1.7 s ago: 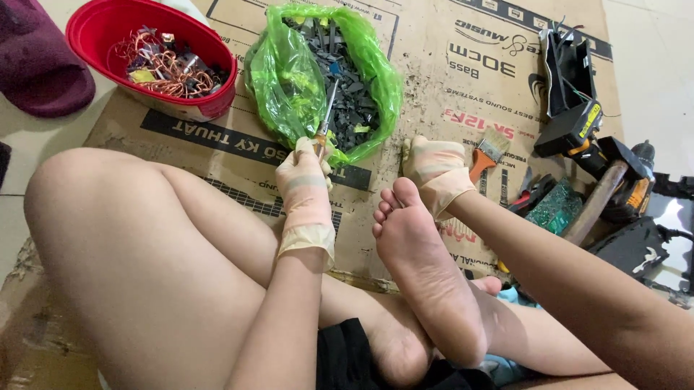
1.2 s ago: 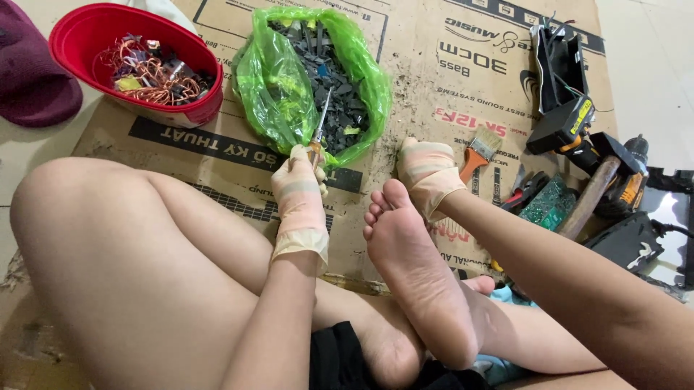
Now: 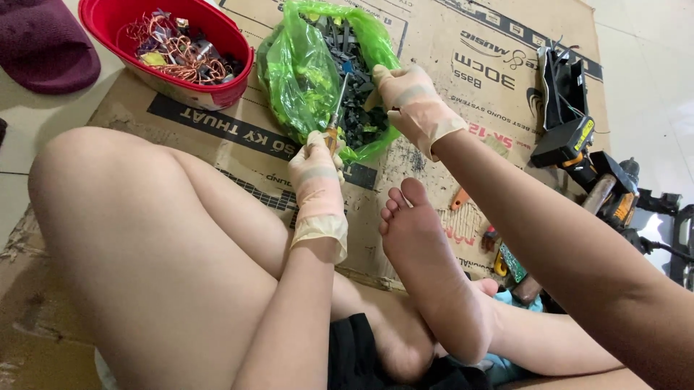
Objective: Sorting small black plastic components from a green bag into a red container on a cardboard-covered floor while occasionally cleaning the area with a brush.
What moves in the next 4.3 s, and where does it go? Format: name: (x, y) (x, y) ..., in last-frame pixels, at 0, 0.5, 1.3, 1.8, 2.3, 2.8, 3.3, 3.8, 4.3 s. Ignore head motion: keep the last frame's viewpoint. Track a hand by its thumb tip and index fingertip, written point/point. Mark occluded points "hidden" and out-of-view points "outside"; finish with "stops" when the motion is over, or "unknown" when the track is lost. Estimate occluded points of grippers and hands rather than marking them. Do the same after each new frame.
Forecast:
right hand: (379, 69)/(369, 107) (435, 91)/(432, 101) (406, 159)/(415, 167) (411, 142)/(414, 152) (397, 92)/(389, 109) (400, 106)/(395, 103) (414, 162)/(434, 168) (414, 162)/(423, 163) (415, 142)/(419, 149)

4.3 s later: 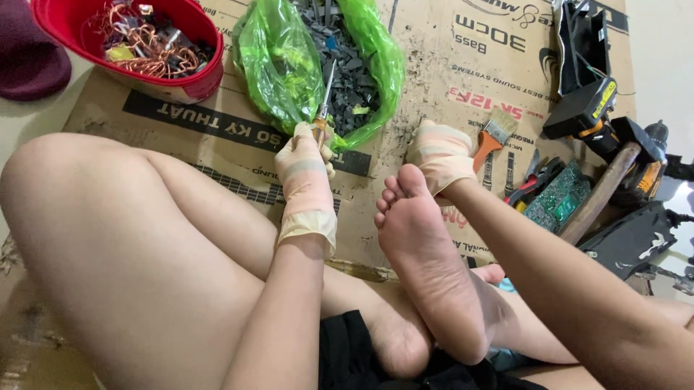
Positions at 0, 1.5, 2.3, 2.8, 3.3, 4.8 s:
right hand: (404, 124)/(410, 132) (358, 87)/(347, 78) (353, 96)/(354, 94) (365, 99)/(359, 88) (456, 104)/(457, 111) (406, 128)/(418, 133)

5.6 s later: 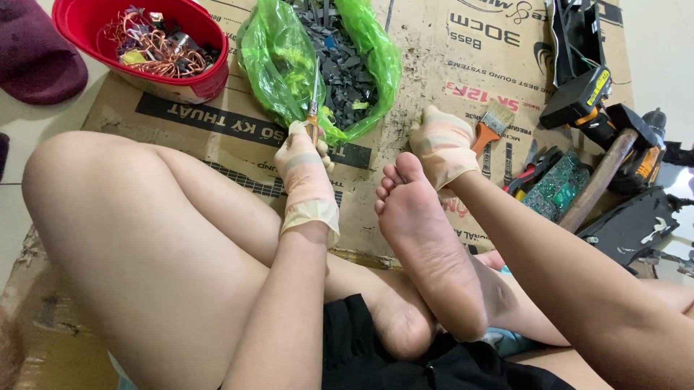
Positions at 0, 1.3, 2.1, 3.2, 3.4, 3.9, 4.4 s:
screwdriver with amber handle: (313, 110) (309, 109) (316, 116) (308, 119) (316, 118) (393, 119) (522, 156)
left hand: (288, 126)/(315, 130) (285, 127)/(312, 130) (294, 125)/(321, 128) (298, 136)/(321, 144) (293, 132)/(317, 147) (380, 112)/(375, 119) (478, 167)/(464, 151)
right hand: (410, 122)/(425, 127) (348, 83)/(343, 80) (461, 111)/(459, 116) (377, 91)/(377, 80) (382, 89)/(383, 90) (479, 133)/(476, 125) (505, 184)/(502, 173)

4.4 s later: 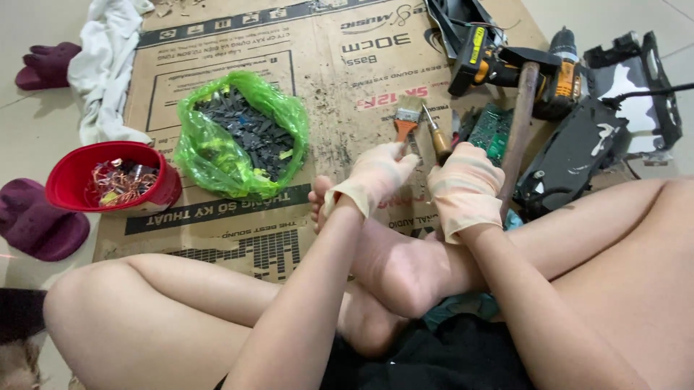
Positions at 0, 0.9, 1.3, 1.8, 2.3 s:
screwdriver with amber handle: (435, 132) (416, 140) stops
green circuit board: (490, 134) (495, 142) (494, 128) (372, 138) (353, 125)
left hand: (412, 156)/(401, 146) (378, 135)/(384, 138) (314, 120)/(324, 114) (352, 147)/(345, 134) (356, 197)/(330, 145)
right hand: (432, 163)/(429, 154) (448, 166)/(446, 163) (480, 148)/(479, 148) (378, 141)/(384, 129) (338, 148)/(354, 143)

